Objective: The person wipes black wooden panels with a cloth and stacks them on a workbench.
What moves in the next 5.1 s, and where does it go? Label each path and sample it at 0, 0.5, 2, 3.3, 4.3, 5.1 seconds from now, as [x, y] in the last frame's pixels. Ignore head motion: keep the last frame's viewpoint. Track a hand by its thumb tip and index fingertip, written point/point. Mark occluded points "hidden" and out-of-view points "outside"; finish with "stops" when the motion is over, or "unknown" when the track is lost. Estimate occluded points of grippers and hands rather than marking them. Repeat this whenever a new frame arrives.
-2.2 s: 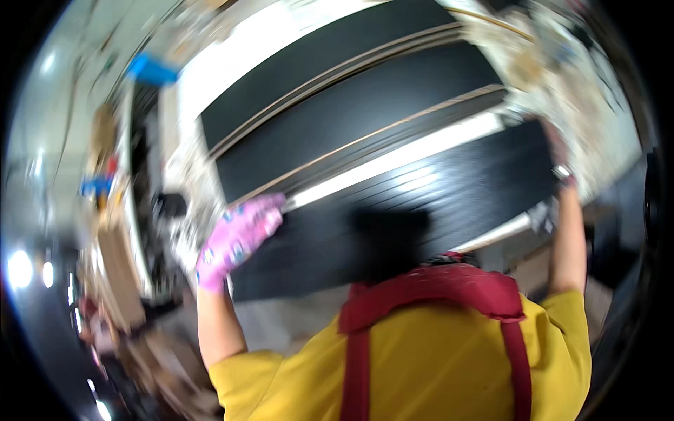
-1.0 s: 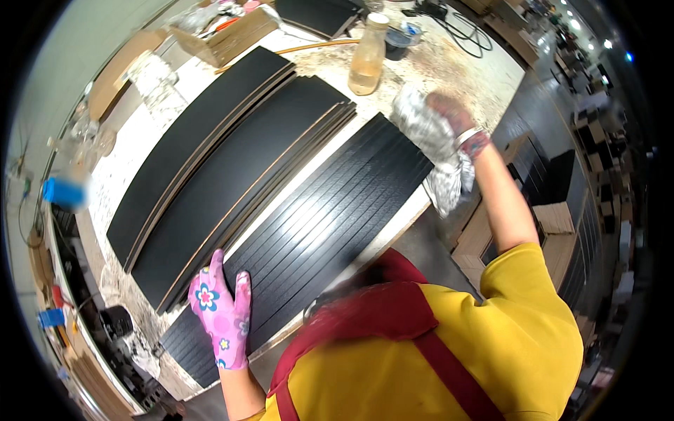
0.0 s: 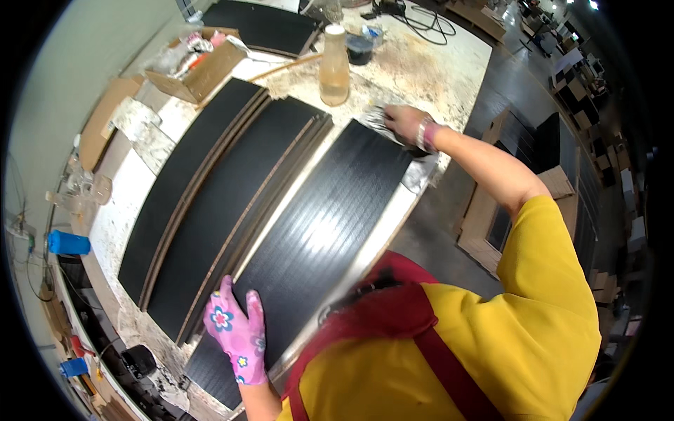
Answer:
bundle of black wooden panels: [302, 247] [310, 236] [331, 222] [331, 222] [319, 223] [302, 258]
stained white cloth: [402, 145] [402, 146] [406, 129] [396, 102] [397, 150] [366, 137]
clear bottle of yellowish liquid: [334, 68] [334, 68] [359, 92] [327, 52] [314, 57] [314, 57]
left hand: [248, 296]/[226, 279] [261, 283]/[234, 266] [336, 102]/[355, 76] [334, 70]/[319, 41] [282, 264]/[260, 238] [270, 306]/[234, 270]
right hand: [382, 118]/[386, 118] [405, 133]/[412, 118] [424, 106]/[406, 105] [417, 83]/[399, 78] [423, 131]/[403, 127] [344, 135]/[350, 132]

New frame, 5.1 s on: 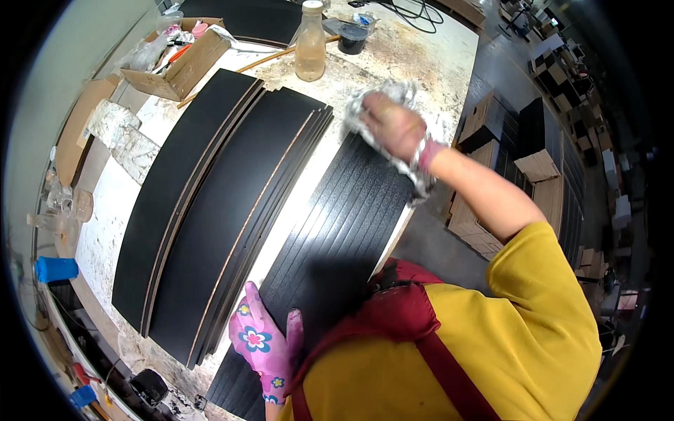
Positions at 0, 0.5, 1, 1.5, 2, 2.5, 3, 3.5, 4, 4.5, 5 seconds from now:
stained white cloth: [385, 132] [395, 146] [390, 143] [402, 138] [435, 155] [413, 150] [428, 156] [421, 140] [413, 174] [419, 180] [437, 182]
right hand: [357, 128]/[362, 125] [367, 126]/[368, 123] [369, 124]/[371, 121] [380, 147]/[381, 143] [411, 112]/[415, 110] [386, 152]/[387, 148] [401, 113]/[402, 111] [389, 147]/[382, 144] [401, 169]/[403, 165] [400, 165]/[401, 163] [420, 135]/[420, 137]

